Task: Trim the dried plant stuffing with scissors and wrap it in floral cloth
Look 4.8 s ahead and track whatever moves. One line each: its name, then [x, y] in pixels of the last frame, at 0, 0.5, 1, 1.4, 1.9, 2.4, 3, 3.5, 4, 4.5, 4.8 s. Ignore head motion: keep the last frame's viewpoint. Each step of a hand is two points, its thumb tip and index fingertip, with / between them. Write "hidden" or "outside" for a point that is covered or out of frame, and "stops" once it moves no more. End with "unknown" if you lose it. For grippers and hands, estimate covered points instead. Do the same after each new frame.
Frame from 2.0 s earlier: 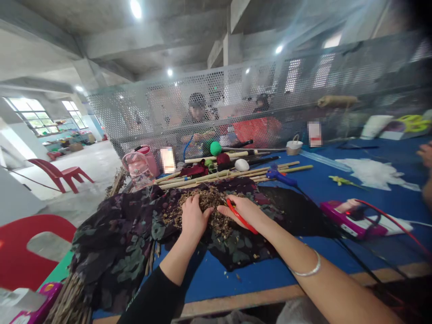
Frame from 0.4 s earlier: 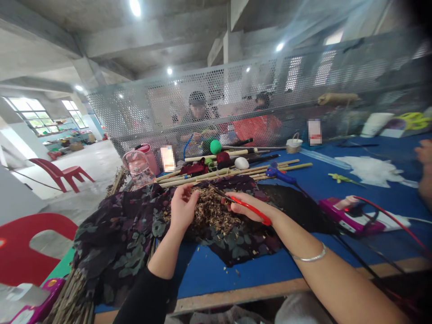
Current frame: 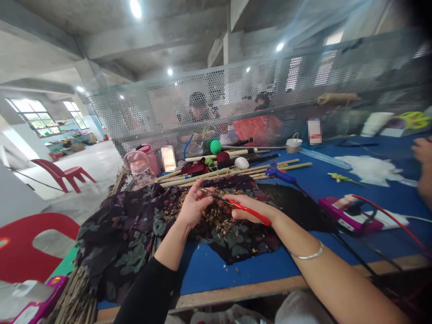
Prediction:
red-handled scissors: [239, 207] [240, 202] [240, 202] [235, 208] [229, 212] [226, 213] [226, 212] [226, 215] [225, 216] [226, 213] [226, 213]
pile of dried plant stuffing: [213, 212] [208, 210] [210, 207] [208, 206] [209, 204] [209, 204] [208, 207] [209, 204] stops
left hand: [213, 198]/[204, 179] [192, 190]/[188, 183] [203, 209]/[200, 193] [196, 201]/[197, 193] [202, 195]/[203, 191] [207, 198]/[203, 195] [203, 197]/[200, 194] [205, 200]/[197, 193] [204, 200]/[195, 196] [204, 198]/[198, 197] [205, 197]/[201, 197]
right hand: [231, 215]/[220, 200] [233, 210]/[223, 199] [223, 202]/[224, 192] [219, 210]/[222, 198] [217, 218]/[221, 201] [211, 215]/[221, 208] [213, 213]/[224, 211] [212, 220]/[219, 204] [211, 215]/[224, 214] [213, 212]/[227, 218] [212, 213]/[225, 217]

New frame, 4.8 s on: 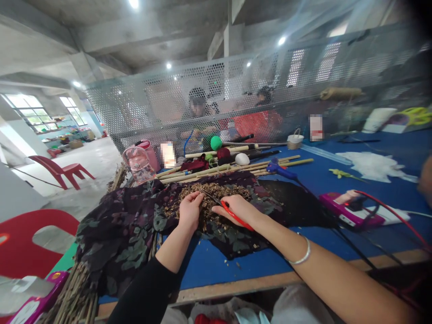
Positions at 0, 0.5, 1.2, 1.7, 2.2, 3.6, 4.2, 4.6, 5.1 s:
left hand: [206, 193]/[201, 193] [209, 196]/[207, 195] [208, 194]/[207, 192] [207, 196]/[205, 197] [207, 197]/[206, 198] [204, 194]/[207, 197] [204, 196]/[207, 202] [206, 196]/[210, 201] [206, 196]/[210, 199]
right hand: [213, 209]/[226, 213] [211, 209]/[224, 212] [212, 215]/[219, 198] [212, 216]/[222, 205] [212, 211]/[223, 208] [212, 209]/[221, 205] [212, 212]/[219, 203] [210, 212]/[218, 204] [208, 213]/[216, 200]

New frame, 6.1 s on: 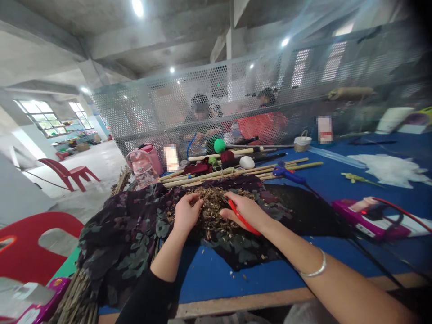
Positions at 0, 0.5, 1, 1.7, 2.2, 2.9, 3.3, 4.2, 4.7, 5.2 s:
red-handled scissors: [235, 210] [243, 202] [243, 205] [241, 207] [240, 208] [238, 210] [234, 213] [228, 215] [231, 213] [247, 200]
pile of dried plant stuffing: [211, 207] [212, 207] [207, 209] [207, 209] [206, 210] [206, 209] [214, 206] [211, 201] [211, 206] [222, 209]
left hand: [202, 199]/[201, 197] [208, 220]/[205, 211] [204, 245]/[199, 236] [202, 252]/[211, 248] [178, 215]/[182, 212] [182, 207]/[183, 208] [205, 194]/[203, 199] [214, 201]/[214, 205] [203, 202]/[200, 202] [213, 212]/[218, 195]
right hand: [221, 211]/[223, 199] [227, 202]/[228, 195] [227, 203]/[227, 196] [225, 207]/[225, 197] [225, 208]/[225, 198] [223, 210]/[224, 200] [219, 213]/[223, 197] [215, 223]/[221, 206] [220, 220]/[223, 205] [232, 199]/[234, 188]

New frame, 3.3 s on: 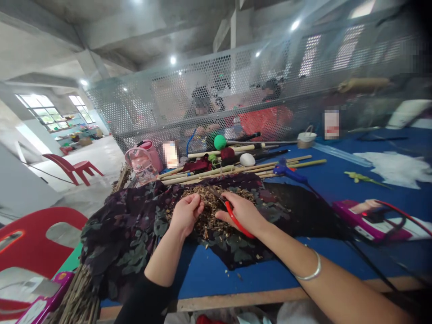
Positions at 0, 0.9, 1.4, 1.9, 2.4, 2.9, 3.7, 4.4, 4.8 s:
red-handled scissors: [231, 213] [224, 214] [227, 213] [244, 201] [245, 199] [255, 190] [248, 193] [226, 211] [226, 213]
pile of dried plant stuffing: [210, 207] [207, 202] [207, 206] [218, 209] [212, 208] [204, 205] [221, 207] [204, 198] [206, 199]
left hand: [202, 195]/[200, 199] [211, 201]/[211, 204] [200, 202]/[198, 201] [210, 211]/[215, 194] [194, 202]/[198, 193] [233, 207]/[236, 207] [221, 195]/[223, 196] [211, 200]/[212, 199] [209, 202]/[212, 201]
right hand: [216, 213]/[220, 196] [211, 223]/[218, 206] [216, 220]/[220, 204] [229, 200]/[231, 187] [230, 198]/[232, 187] [240, 187]/[241, 184] [234, 191]/[235, 185] [215, 220]/[218, 200] [215, 220]/[218, 203]

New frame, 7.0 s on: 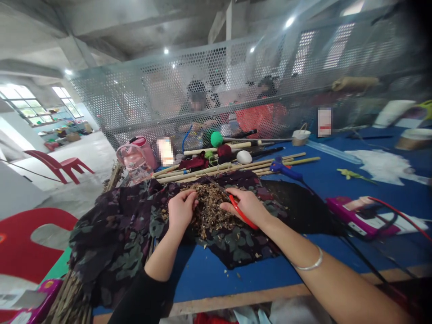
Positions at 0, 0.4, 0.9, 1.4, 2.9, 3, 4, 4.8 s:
red-handled scissors: [234, 204] [231, 206] [226, 212] [224, 214] [224, 214] [224, 214] [224, 216] [242, 198]
pile of dried plant stuffing: [209, 205] [210, 206] [207, 199] [206, 197] [208, 204] [208, 204] [206, 203] [212, 208]
left hand: [195, 193]/[197, 193] [199, 199]/[199, 192] [208, 196]/[207, 201] [212, 200]/[212, 203] [206, 203]/[208, 209] [205, 202]/[208, 208] [205, 203]/[210, 206] [205, 210]/[203, 202]
right hand: [222, 204]/[224, 192] [219, 208]/[221, 195] [214, 220]/[216, 199] [210, 227]/[213, 201] [210, 223]/[214, 205] [210, 221]/[215, 205] [210, 224]/[213, 204] [226, 199]/[228, 192]

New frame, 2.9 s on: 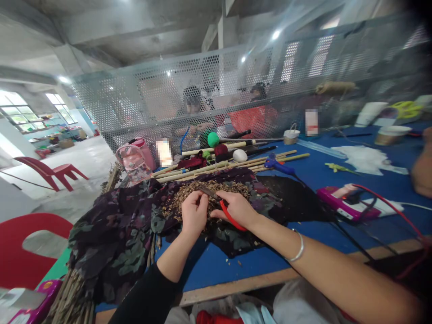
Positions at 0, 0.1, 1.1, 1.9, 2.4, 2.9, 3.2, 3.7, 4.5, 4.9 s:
red-handled scissors: [223, 206] [223, 206] [223, 207] [239, 190] [239, 192] [236, 194] [237, 192] [236, 195] [234, 197] [230, 202]
left hand: [205, 195]/[208, 201] [205, 194]/[207, 200] [205, 195]/[210, 199] [205, 203]/[203, 197] [190, 198]/[191, 198] [192, 196]/[195, 193] [196, 192]/[196, 188] [199, 195]/[197, 187] [206, 215]/[200, 221] [205, 191]/[204, 197]
right hand: [210, 214]/[214, 198] [210, 213]/[214, 198] [210, 215]/[213, 197] [224, 191]/[226, 185] [224, 191]/[226, 186] [221, 192]/[224, 187] [222, 191]/[225, 188] [221, 194]/[224, 187] [220, 196]/[222, 188] [216, 207]/[219, 192]

